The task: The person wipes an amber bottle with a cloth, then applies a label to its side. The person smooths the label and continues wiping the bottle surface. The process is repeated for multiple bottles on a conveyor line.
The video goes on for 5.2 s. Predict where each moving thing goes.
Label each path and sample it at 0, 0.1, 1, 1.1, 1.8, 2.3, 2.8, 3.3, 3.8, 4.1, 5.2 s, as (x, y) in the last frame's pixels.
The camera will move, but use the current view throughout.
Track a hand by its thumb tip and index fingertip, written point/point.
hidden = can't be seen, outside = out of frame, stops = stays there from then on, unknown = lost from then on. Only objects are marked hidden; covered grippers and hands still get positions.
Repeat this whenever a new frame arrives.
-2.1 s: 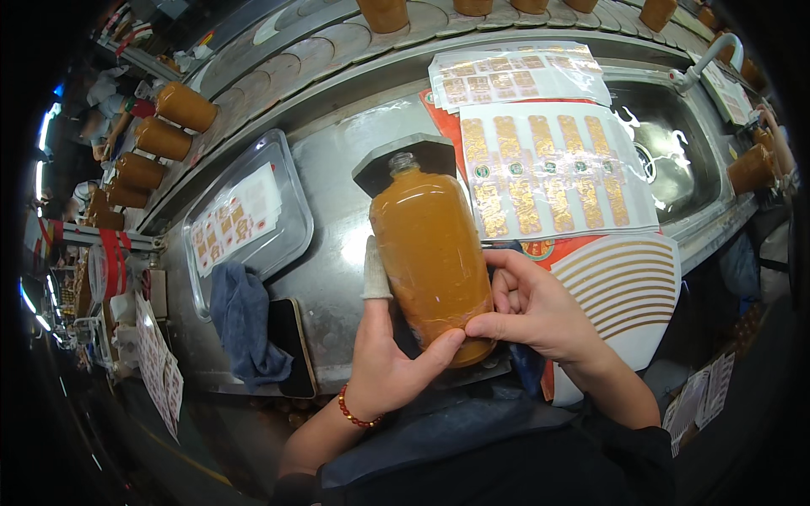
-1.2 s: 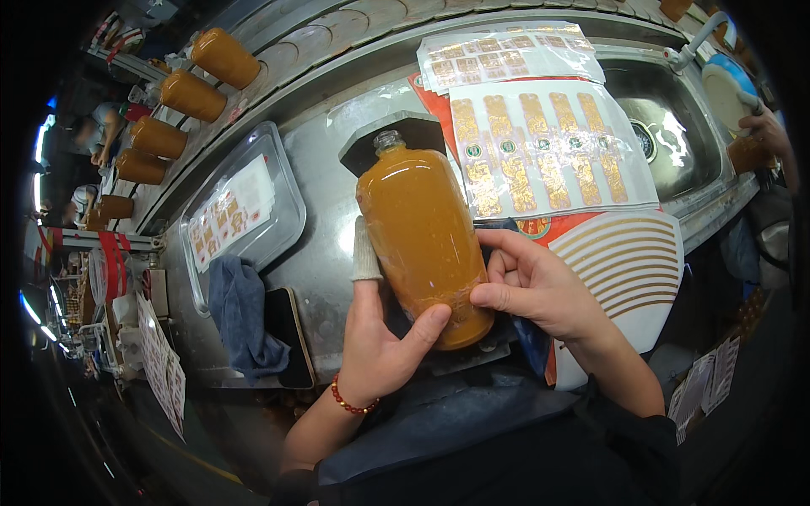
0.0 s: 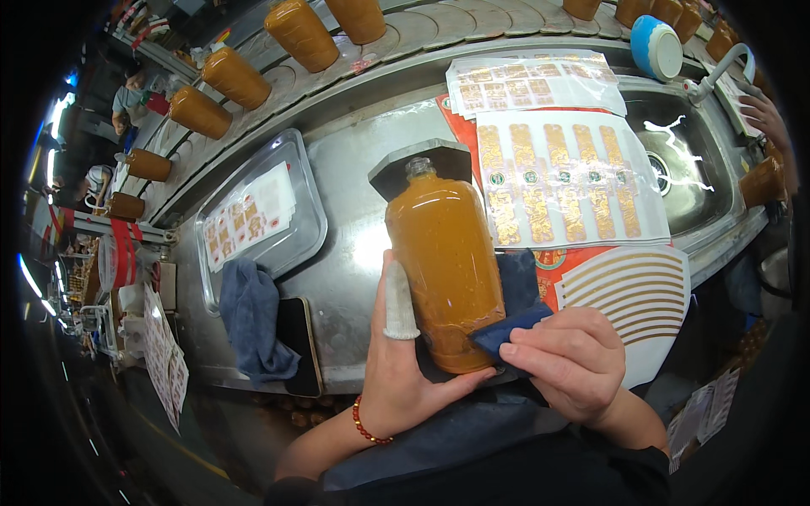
amber bottle: (445, 263) (445, 263) (443, 264) (444, 263) (445, 263) (445, 262) (444, 245) (440, 245) (443, 244) (444, 245) (450, 263)
dark blue squeegee: (513, 331) (517, 325) (552, 272) (546, 265) (541, 290) (541, 307) (540, 315) (541, 337) (546, 344) (549, 335) (540, 364)
translucent gold label strip: (461, 333) (460, 333) (464, 338) (465, 336) (467, 338) (476, 333) (487, 339) (487, 339) (487, 338) (491, 329) (474, 325)
left hand: (483, 371)/(399, 260) (484, 372)/(399, 260) (479, 373)/(395, 258) (476, 375)/(397, 257) (459, 369)/(381, 262) (463, 346)/(458, 291) (483, 345)/(489, 293) (488, 353)/(492, 329) (471, 346)/(488, 315) (477, 334)/(489, 300) (471, 329)/(399, 239)
right hand: (529, 358)/(516, 336) (527, 363)/(512, 342) (550, 271)/(542, 238) (542, 265)/(530, 237) (537, 294)/(527, 266) (537, 300)/(529, 271) (540, 311)/(529, 282) (500, 358)/(508, 327) (510, 342)/(514, 336) (515, 330)/(521, 326) (492, 325)/(513, 288)

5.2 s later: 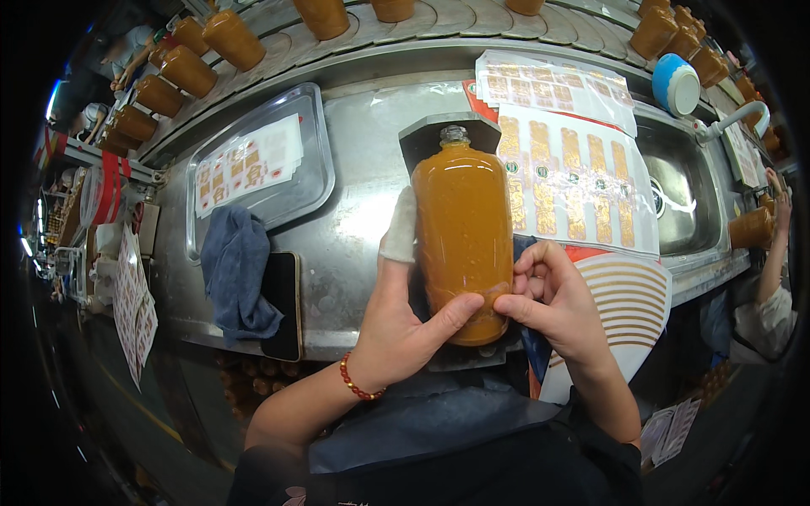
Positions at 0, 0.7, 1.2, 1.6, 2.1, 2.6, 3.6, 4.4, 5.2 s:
dark blue squeegee: (537, 348) (535, 343) (536, 339) (540, 339) (560, 281) (526, 296) (516, 325) (561, 281) (520, 347)
translucent gold label strip: (478, 300) (474, 296) (475, 297) (471, 300) (469, 303) (468, 307) (466, 312) (469, 309) (478, 310)
left hand: (477, 302)/(417, 202) (479, 311)/(419, 207) (486, 322)/(424, 208) (479, 317)/(422, 215) (468, 320)/(410, 208) (488, 341)/(416, 208) (494, 336)/(438, 217) (483, 328)/(429, 212) (484, 321)/(438, 217)
right hand: (495, 302)/(517, 271) (498, 296)/(517, 269) (505, 293)/(520, 267) (506, 289)/(519, 268) (570, 238)/(551, 237) (549, 276)/(553, 254) (541, 299)/(524, 278) (549, 288)/(556, 272) (535, 368)/(509, 338)

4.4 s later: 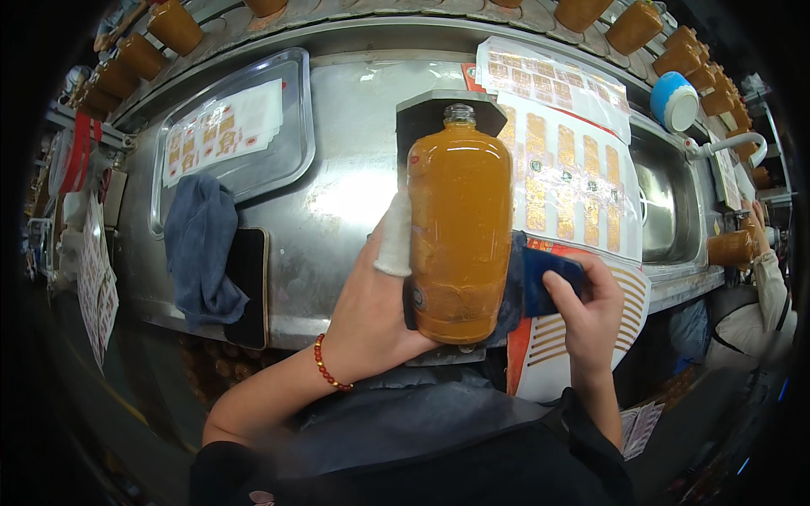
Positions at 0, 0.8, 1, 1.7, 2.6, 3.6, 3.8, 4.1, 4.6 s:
dark blue squeegee: (549, 281) (509, 347) (567, 261) (520, 314) (546, 288) (558, 280) (570, 283) (560, 294) (537, 315)
translucent gold label strip: (456, 304) (466, 305) (466, 305) (463, 303) (487, 297) (473, 305) stops
left hand: (467, 324)/(421, 197) (468, 316)/(431, 202) (472, 322)/(425, 200) (463, 320)/(424, 208) (464, 330)/(428, 233) (473, 303)/(516, 260) (473, 299)/(518, 258) (442, 304)/(485, 279) (474, 320)/(466, 239)
right hand: (537, 287)/(545, 271) (521, 369)/(500, 339) (538, 296)/(537, 269) (538, 300)/(536, 267) (541, 289)/(543, 261) (547, 293)/(542, 263) (566, 289)/(561, 264) (556, 297)/(553, 271) (532, 315)/(536, 295)

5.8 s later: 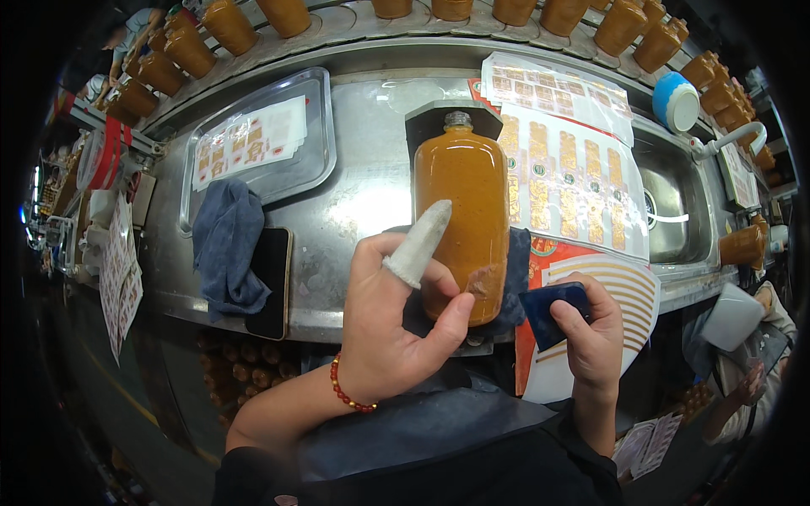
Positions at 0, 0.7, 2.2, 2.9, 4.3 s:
dark blue squeegee: (552, 312) (548, 319) (524, 322) (527, 329) (513, 328)
left hand: (460, 307)/(447, 239) (458, 293)/(449, 219) (459, 313)/(419, 236) (438, 297)/(421, 233) (447, 286)/(427, 212)
right hand: (551, 303)/(553, 297) (548, 309)/(549, 300) (487, 295)/(524, 207) (484, 318)/(502, 265) (491, 289)/(522, 227)

